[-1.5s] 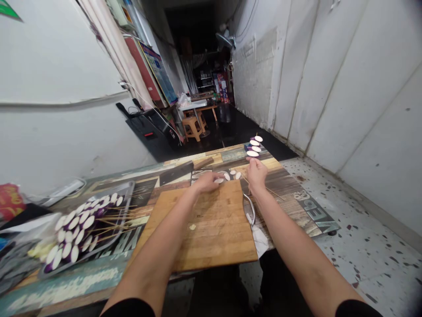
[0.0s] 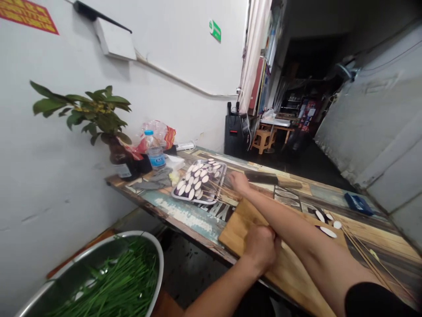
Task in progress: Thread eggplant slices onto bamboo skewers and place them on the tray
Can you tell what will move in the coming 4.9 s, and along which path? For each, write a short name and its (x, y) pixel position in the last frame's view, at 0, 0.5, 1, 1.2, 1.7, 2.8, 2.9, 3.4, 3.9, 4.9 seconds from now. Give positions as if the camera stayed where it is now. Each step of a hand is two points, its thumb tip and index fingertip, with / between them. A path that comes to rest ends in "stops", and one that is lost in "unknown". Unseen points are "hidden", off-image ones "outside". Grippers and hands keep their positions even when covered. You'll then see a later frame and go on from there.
bamboo skewer: hidden hidden hidden hidden (349, 222) (311, 219) (312, 219) (316, 221) (328, 224) (331, 225)
oval eggplant slice: (328, 232) (328, 232) (328, 232) (327, 233) (314, 209) (292, 194) (291, 194) (296, 196) (322, 217) (326, 220)
oval eggplant slice: (320, 216) (320, 216) (320, 216) (320, 216) (320, 216) (320, 216) (320, 216) (320, 216) (320, 216) (307, 201)
left hand: (277, 236)/(277, 239) (280, 237)/(277, 243) (319, 238)/(310, 230) (332, 236)/(325, 229) (321, 213)/(315, 209) (291, 195)/(292, 194) (292, 195)/(292, 194) (297, 199)/(297, 197) (323, 217)/(321, 217) (304, 202)/(305, 199)
right hand: (231, 176)/(230, 181) (284, 185)/(282, 187) (375, 264)/(378, 260) (383, 264)/(384, 259) (357, 237)/(343, 226) (325, 241)/(314, 229) (325, 241)/(314, 229) (327, 241)/(316, 228) (332, 233)/(321, 230) (341, 238)/(327, 236)

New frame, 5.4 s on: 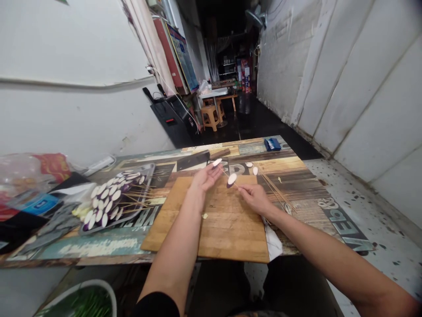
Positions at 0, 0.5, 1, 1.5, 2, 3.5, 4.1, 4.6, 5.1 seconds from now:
bamboo skewer: (231, 180) (229, 180) (230, 181) (229, 181) (229, 181) (238, 175) (275, 155) (244, 170) (228, 183)
oval eggplant slice: (231, 180) (231, 179) (232, 180) (230, 181) (231, 181) (237, 171) (276, 151) (243, 165) (229, 182)
oval eggplant slice: (217, 162) (217, 162) (215, 164) (212, 163) (216, 164) (231, 167) (272, 144) (236, 160) (220, 179)
oval eggplant slice: (249, 165) (249, 165) (249, 165) (249, 165) (249, 165) (249, 165) (252, 164) (226, 164) (211, 168)
left hand: (214, 166)/(216, 162) (214, 165)/(216, 162) (217, 168)/(215, 165) (213, 166)/(214, 163) (214, 165)/(215, 163) (232, 168)/(232, 167) (252, 166)/(250, 166) (227, 167)/(224, 162) (214, 166)/(213, 166)
right hand: (239, 189)/(233, 189) (239, 189)/(232, 188) (239, 189)/(233, 189) (239, 190)/(232, 194) (239, 190)/(232, 192) (241, 182)/(238, 189) (277, 161)/(269, 159) (249, 178)/(242, 177) (237, 192)/(232, 194)

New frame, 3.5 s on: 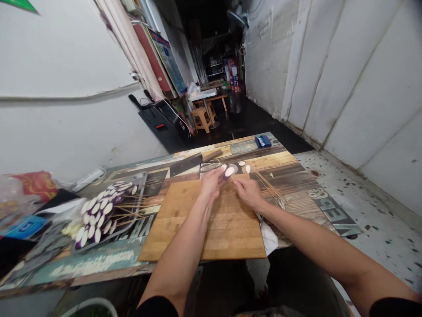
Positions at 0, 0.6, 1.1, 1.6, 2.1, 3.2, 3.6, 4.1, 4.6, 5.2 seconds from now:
bamboo skewer: (231, 175) (265, 152) (235, 170) (221, 185) (221, 186) (223, 184) (224, 182) (227, 177) (227, 181) (225, 183)
oval eggplant slice: (229, 172) (265, 148) (234, 165) (222, 183) (222, 184) (223, 183) (224, 180) (227, 173) (227, 180) (225, 182)
oval eggplant slice: (223, 168) (260, 142) (226, 161) (213, 182) (213, 184) (215, 182) (215, 178) (218, 171) (219, 178) (218, 180)
oval eggplant slice: (241, 163) (243, 164) (217, 166) (203, 171) (205, 168) (209, 168) (214, 170) (217, 164) (217, 167) (215, 168)
left hand: (224, 169)/(225, 168) (244, 165)/(243, 165) (219, 169)/(216, 164) (206, 168)/(206, 169) (205, 168)/(205, 168) (209, 169)/(207, 170) (215, 171)/(215, 171) (226, 172)/(227, 170) (220, 170)/(222, 170) (213, 167)/(216, 167)
right hand: (234, 182)/(232, 190) (267, 158)/(259, 157) (241, 177)/(234, 177) (231, 193)/(226, 194) (230, 194)/(224, 196) (231, 193)/(225, 194) (231, 190)/(226, 193) (233, 186)/(229, 190) (232, 188)/(230, 194) (231, 189)/(225, 192)

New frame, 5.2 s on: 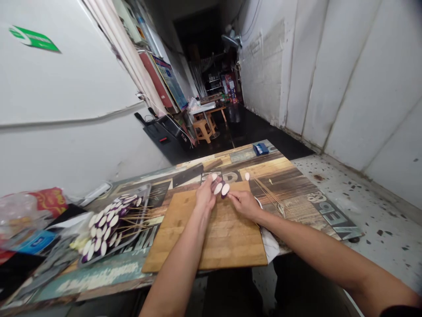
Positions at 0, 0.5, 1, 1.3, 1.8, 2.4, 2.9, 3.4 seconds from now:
bamboo skewer: (225, 190) (264, 159) (256, 160) (226, 192) stops
oval eggplant slice: (225, 189) (264, 158) (256, 160) (227, 192) stops
oval eggplant slice: (218, 188) (259, 153) (250, 156) (218, 191) (216, 194) stops
oval eggplant slice: (214, 177) (262, 147) (253, 148) (216, 184) (213, 187) stops
oval eggplant slice: (247, 176) (247, 176) (221, 176) (204, 175) stops
left hand: (212, 176)/(215, 176) (236, 173)/(233, 175) unknown
right hand: (230, 196)/(225, 199) (263, 167)/(255, 167) (257, 168)/(250, 168) (232, 197)/(226, 201) (229, 201)/(224, 203) stops

